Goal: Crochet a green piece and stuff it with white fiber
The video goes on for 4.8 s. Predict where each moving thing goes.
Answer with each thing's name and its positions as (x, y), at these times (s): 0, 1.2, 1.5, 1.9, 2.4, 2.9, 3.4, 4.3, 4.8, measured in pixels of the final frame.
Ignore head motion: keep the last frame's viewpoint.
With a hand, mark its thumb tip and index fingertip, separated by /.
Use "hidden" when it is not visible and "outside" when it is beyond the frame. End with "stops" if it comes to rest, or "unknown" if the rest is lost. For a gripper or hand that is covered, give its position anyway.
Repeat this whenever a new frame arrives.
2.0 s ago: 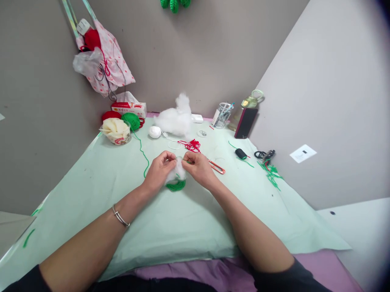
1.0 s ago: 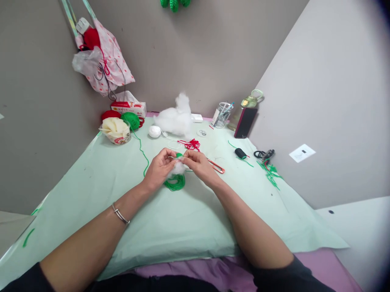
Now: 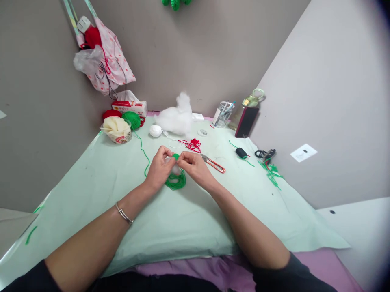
right hand: (179, 163)/(182, 167) (181, 161)/(185, 166) (177, 166)/(182, 168) (182, 157)/(189, 165) (181, 159)/(187, 164) (179, 164)/(183, 167) (178, 161)/(182, 168) (181, 156)/(184, 147) (181, 159)/(184, 165)

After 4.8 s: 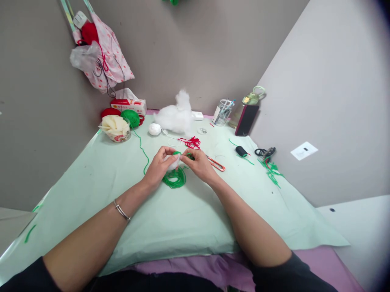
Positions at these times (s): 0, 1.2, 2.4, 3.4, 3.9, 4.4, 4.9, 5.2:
small green crochet piece: (177, 153) (175, 155) (175, 158) (200, 150) (186, 156) (174, 155) stops
small tuft of white fiber: (175, 164) (173, 164) (172, 166) (149, 139) (179, 157) (174, 159) (177, 161) hidden
left hand: (180, 155)/(175, 153) (180, 158)/(172, 155) (178, 159)/(169, 156) (154, 141)/(147, 137) (182, 156)/(179, 154) (177, 157)/(171, 154) (181, 156)/(173, 154) (177, 157)/(173, 155)
right hand: (180, 157)/(184, 163) (177, 157)/(183, 164) (178, 165)/(182, 166) (189, 150)/(195, 155) (180, 155)/(187, 161) (174, 159)/(180, 165) (179, 161)/(182, 164) (175, 162)/(181, 165)

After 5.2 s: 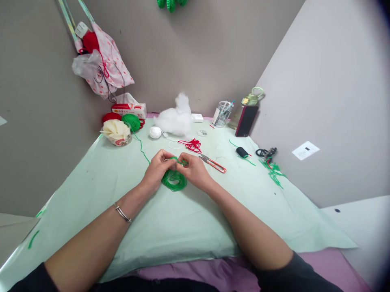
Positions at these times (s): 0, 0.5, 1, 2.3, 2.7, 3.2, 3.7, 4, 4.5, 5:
small green crochet piece: (175, 159) (173, 157) (177, 157) (176, 158) (178, 158) (173, 158) (181, 151) (172, 155) (165, 148) (171, 154)
left hand: (178, 160)/(173, 158) (179, 159)/(172, 156) (180, 159)/(174, 157) (180, 159)/(175, 157) (182, 159)/(178, 157) (179, 159)/(172, 155) (164, 147)/(163, 147) (182, 158)/(177, 152) (172, 150)/(169, 143) (176, 155)/(177, 151)
right hand: (176, 165)/(182, 167) (177, 162)/(178, 168) (179, 161)/(183, 166) (182, 155)/(183, 156) (180, 160)/(185, 166) (176, 163)/(177, 170) (186, 150)/(185, 159) (178, 156)/(179, 166) (204, 147)/(201, 150) (192, 161)/(192, 162)

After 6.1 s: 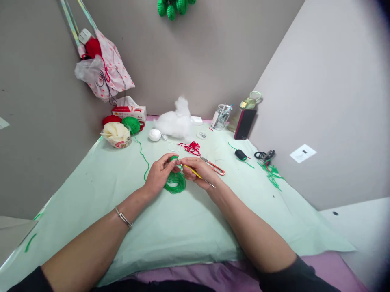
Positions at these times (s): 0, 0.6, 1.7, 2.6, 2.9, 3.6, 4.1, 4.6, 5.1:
yellow-handled crochet hook: (196, 173) (191, 178) (188, 178) hidden hidden (195, 167) (195, 170) (196, 175) (191, 177)
left hand: (179, 160)/(179, 157) (172, 159)/(175, 156) (176, 160)/(176, 158) (169, 153)/(168, 152) (177, 158)/(177, 156) (177, 158)/(173, 156) (178, 157)/(175, 155) (178, 159)/(172, 156) (179, 161)/(172, 158)
right hand: (180, 161)/(182, 167) (174, 166)/(172, 171) (176, 164)/(176, 168) (193, 159)/(187, 161) (179, 162)/(180, 166) (189, 153)/(186, 161) (194, 169)/(191, 167) (183, 162)/(177, 161) (177, 166)/(173, 170)

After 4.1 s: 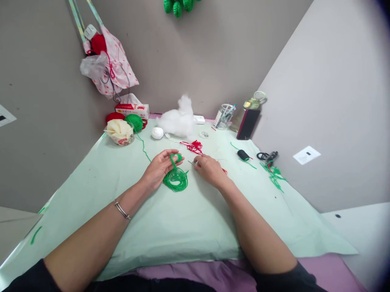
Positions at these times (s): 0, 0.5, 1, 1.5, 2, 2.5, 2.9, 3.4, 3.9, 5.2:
small green crochet piece: (177, 157) (175, 157) (174, 158) (175, 158) (176, 159) (172, 155) (174, 152) (182, 160) (192, 155) (175, 154)
yellow-handled crochet hook: (198, 169) (199, 173) (195, 175) (195, 173) (195, 175) (193, 175) (194, 184) hidden hidden (202, 169)
left hand: (181, 155)/(178, 153) (181, 157)/(176, 154) (183, 159)/(175, 156) (183, 160)/(176, 157) (183, 160)/(177, 159) (176, 158)/(176, 154) (173, 155)/(172, 147) (183, 163)/(186, 158) (172, 154)/(171, 154) (178, 157)/(175, 154)
right hand: (197, 168)/(194, 165) (187, 160)/(180, 159) (181, 164)/(177, 167) (179, 163)/(181, 168) (180, 160)/(184, 168) (178, 162)/(177, 168) (177, 175)/(172, 184) (179, 161)/(176, 154) (192, 147)/(187, 153) (190, 150)/(193, 158)

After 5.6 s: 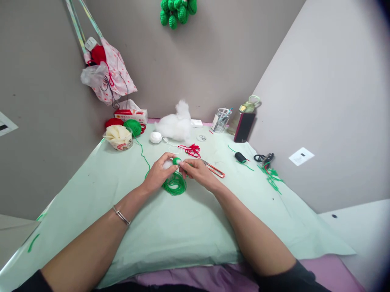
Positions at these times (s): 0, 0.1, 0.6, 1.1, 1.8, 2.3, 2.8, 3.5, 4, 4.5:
small tuft of white fiber: (168, 164) (168, 162) (173, 159) (176, 165) (171, 159) (179, 164) (178, 164) (171, 166) (175, 171) (171, 170)
left hand: (180, 166)/(177, 159) (176, 158)/(175, 153) (177, 159)/(174, 152) (180, 163)/(171, 160) (167, 152)/(161, 155) (176, 164)/(176, 160) (178, 160)/(174, 162) (174, 164)/(173, 157) (181, 162)/(178, 158) (174, 160)/(170, 160)
right hand: (179, 162)/(183, 171) (179, 162)/(182, 174) (180, 162)/(184, 171) (180, 167)/(178, 173) (183, 155)/(182, 167) (181, 158)/(187, 170) (181, 161)/(183, 172) (177, 160)/(180, 175) (179, 164)/(182, 173) (176, 163)/(182, 172)

